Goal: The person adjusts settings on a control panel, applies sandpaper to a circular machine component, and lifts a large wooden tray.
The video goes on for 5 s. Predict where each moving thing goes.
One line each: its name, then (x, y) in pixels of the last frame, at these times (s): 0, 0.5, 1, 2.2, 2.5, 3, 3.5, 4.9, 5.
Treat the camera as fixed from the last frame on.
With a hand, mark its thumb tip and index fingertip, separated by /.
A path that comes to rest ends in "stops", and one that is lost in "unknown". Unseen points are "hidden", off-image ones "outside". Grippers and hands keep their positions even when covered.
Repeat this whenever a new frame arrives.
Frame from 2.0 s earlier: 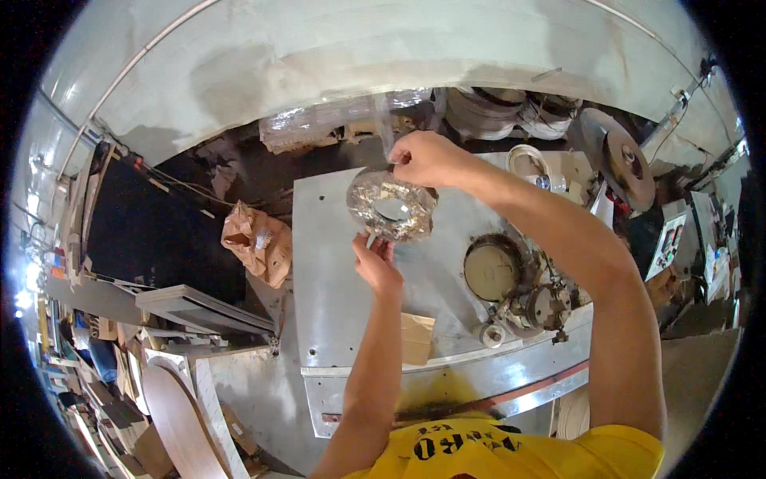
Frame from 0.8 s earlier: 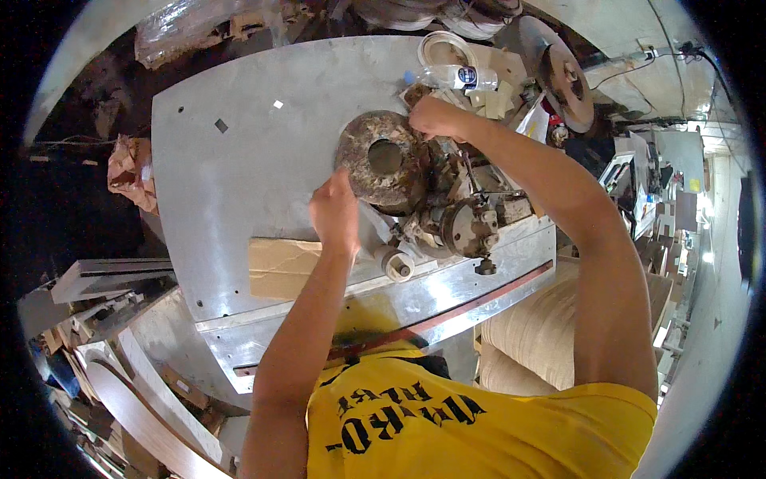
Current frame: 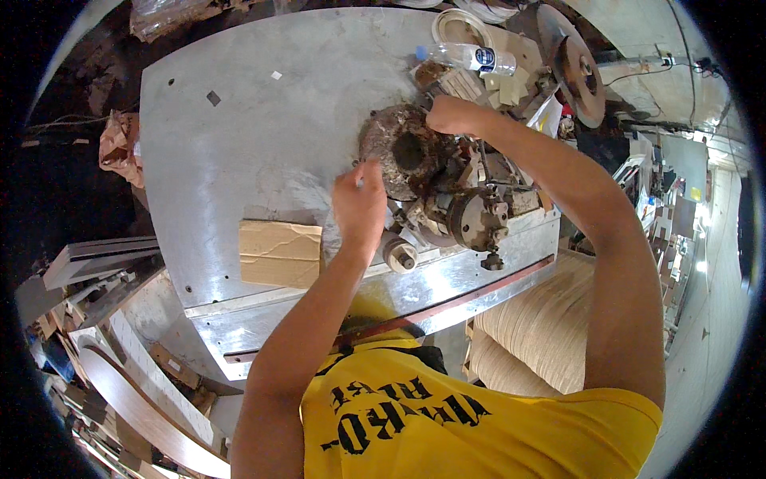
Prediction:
round grimy metal lid with center hole: (406, 151) (405, 151) (405, 167) stops
square brown cardboard piece: (280, 253) (280, 253) (280, 253) (280, 253) (280, 253) (280, 253) (281, 262) (385, 147) (403, 143)
small dark scrap strip: hidden hidden hidden hidden hidden hidden (431, 202) (471, 313) (477, 323)
left hand: (373, 161)/(377, 175) (383, 156)/(364, 163) (353, 166)/(337, 144) (282, 191)/(275, 174) (209, 235)/(193, 225) (212, 227)/(195, 219) (267, 254)/(239, 248) (337, 128)/(333, 120) (362, 121)/(356, 113)
right hand: (440, 128)/(444, 125) (433, 136)/(438, 131) (422, 113)/(423, 109) (395, 108)/(401, 91) (409, 168)/(406, 149) (417, 167)/(421, 168) (445, 204)/(461, 192) (480, 323)/(487, 319) (485, 332)/(490, 328)

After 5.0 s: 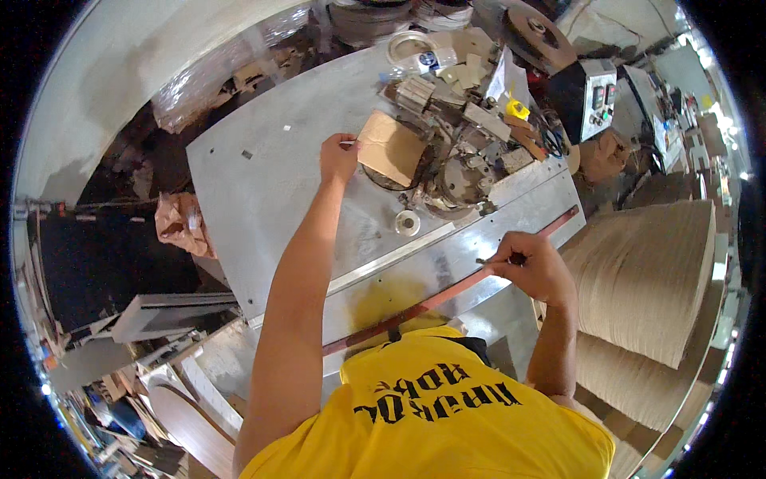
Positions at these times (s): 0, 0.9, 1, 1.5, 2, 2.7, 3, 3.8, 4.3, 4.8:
square brown cardboard piece: (390, 147) (408, 151) (406, 153) (403, 150) (393, 145) stops
small dark scrap strip: (482, 261) (493, 252) (492, 253) (497, 255) (454, 252) (207, 338) hidden hidden hidden hidden
left hand: (358, 144)/(353, 140) (396, 156)/(405, 130) (395, 166)/(408, 138) (391, 173)/(405, 145) (348, 206)/(345, 195) (326, 349)/(321, 342) (300, 362)/(297, 356) (211, 353)/(207, 347) (224, 343)/(210, 343) (208, 334)/(213, 337)
right hand: (493, 268)/(498, 263) (501, 261)/(508, 257) (501, 260)/(507, 258) (505, 262)/(513, 262) (460, 262)/(470, 253) (227, 348)/(222, 340) (195, 341)/(200, 334) (192, 355)/(212, 338) (214, 307)/(214, 301) (247, 311)/(250, 320)

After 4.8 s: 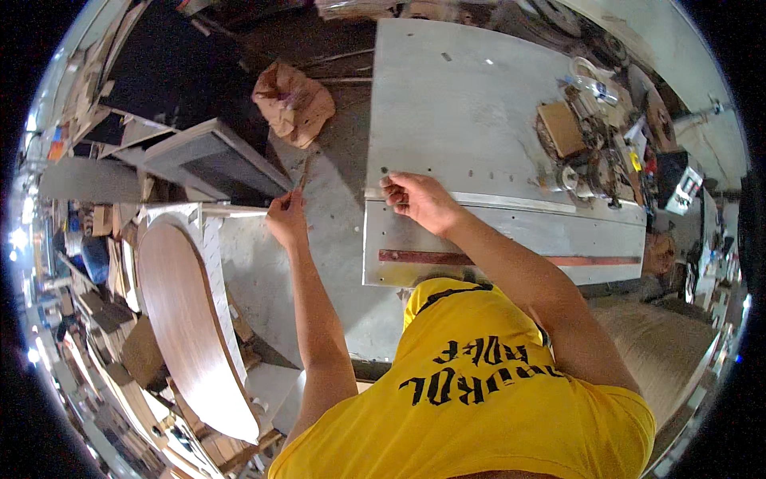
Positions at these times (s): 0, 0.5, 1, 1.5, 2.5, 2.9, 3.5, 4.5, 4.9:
black control knob: hidden hidden hidden hidden hidden (704, 219) (684, 195) stops
left hand: (293, 191)/(293, 198) (382, 179)/(383, 166) (382, 175)/(376, 165) (333, 163)/(349, 179) (352, 153)/(364, 152) (376, 225)/(381, 219) (462, 292)/(465, 295) (413, 371)/(406, 373) (415, 374)/(422, 369)
right hand: (396, 175)/(386, 187) (399, 175)/(392, 181) (393, 182)/(375, 176) (358, 216)/(344, 181) (470, 218)/(473, 204) (677, 231)/(666, 233) (677, 193)/(679, 190) stops

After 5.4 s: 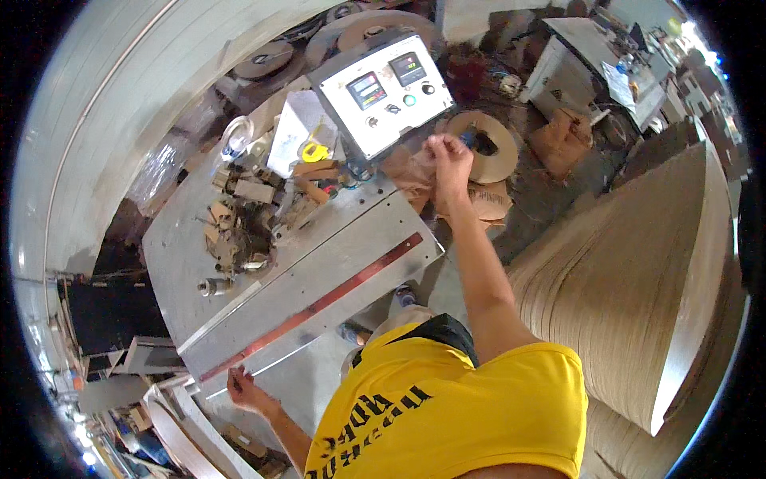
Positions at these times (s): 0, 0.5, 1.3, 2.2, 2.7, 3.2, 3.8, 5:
large oval wooden tray: (706, 275) (706, 275) (706, 275) (706, 275) (706, 275) (687, 253) (657, 332) (557, 442)
left hand: (233, 372)/(234, 368) (412, 287)/(419, 264) outside/(483, 477) (537, 472)/(529, 467) (592, 434)/(603, 424) (639, 327)/(665, 315) (557, 436)/(587, 436) (582, 391)/(589, 376)
right hand: (433, 140)/(431, 145) (459, 249)/(441, 270) outside/(477, 478) outside/(522, 471) (578, 473)/(572, 472) (608, 420)/(607, 403) (582, 463)/(585, 439) outside

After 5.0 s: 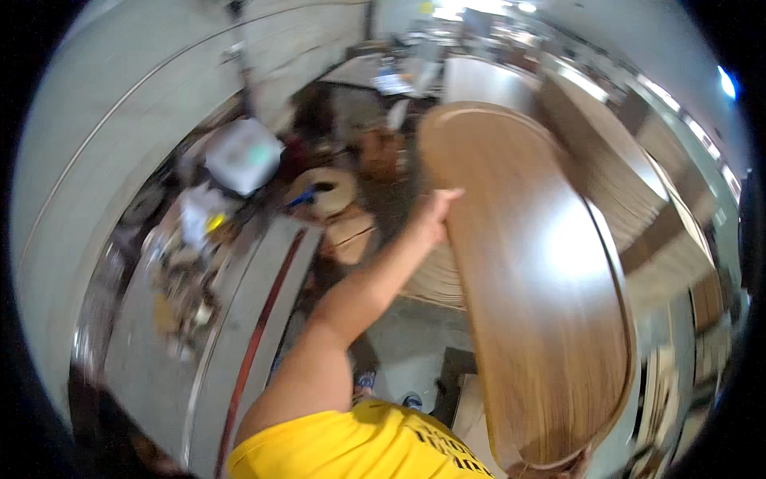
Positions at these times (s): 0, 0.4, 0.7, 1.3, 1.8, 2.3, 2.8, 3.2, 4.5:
large oval wooden tray: (539, 275) (511, 285) (447, 285) (302, 385) (290, 396) (299, 392) (291, 387) (284, 390) (295, 383)
left hand: (461, 189)/(465, 190) (424, 285)/(434, 279) (334, 385)/(351, 360) outside outside outside/(337, 461) (323, 472)/(327, 452) (322, 459)/(326, 438) outside
right hand: (603, 437)/(591, 431) (635, 390)/(626, 382) (639, 357)/(631, 345) (513, 279)/(501, 280) (387, 266)/(388, 275) (387, 274)/(388, 278) (419, 291)/(421, 288) (426, 288)/(420, 295) (413, 308)/(405, 311)

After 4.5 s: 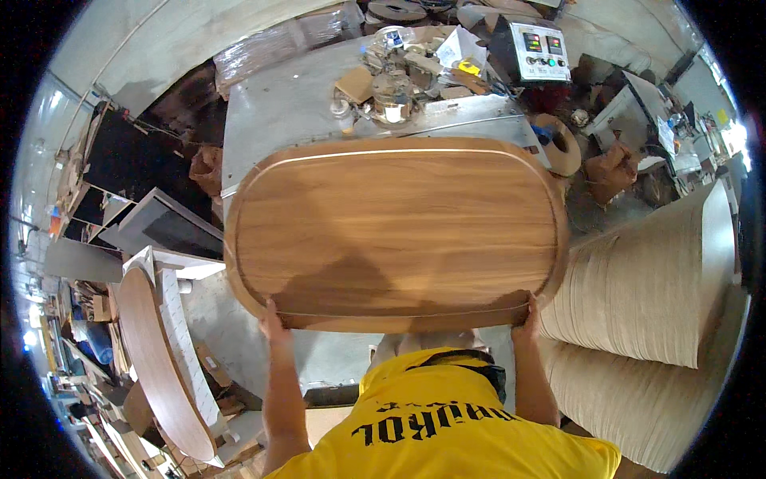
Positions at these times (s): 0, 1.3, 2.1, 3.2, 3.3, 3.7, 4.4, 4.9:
large oval wooden tray: (395, 234) (430, 221) (442, 212) (428, 211) (424, 210) (423, 252) (378, 224) (379, 215)
left hand: (270, 300)/(271, 300) (307, 201)/(301, 180) (314, 195)/(307, 175) (303, 199)/(297, 179) (296, 197)/(290, 177) (331, 156)/(325, 132) (353, 148)/(344, 134) (324, 143)/(322, 128)
right hand: (534, 297)/(525, 291) (563, 294)/(553, 286) (576, 265)/(571, 266) (571, 269)/(566, 269) (568, 269)/(563, 269) (558, 287)/(551, 288) (528, 307)/(522, 307) (534, 330)/(528, 322)

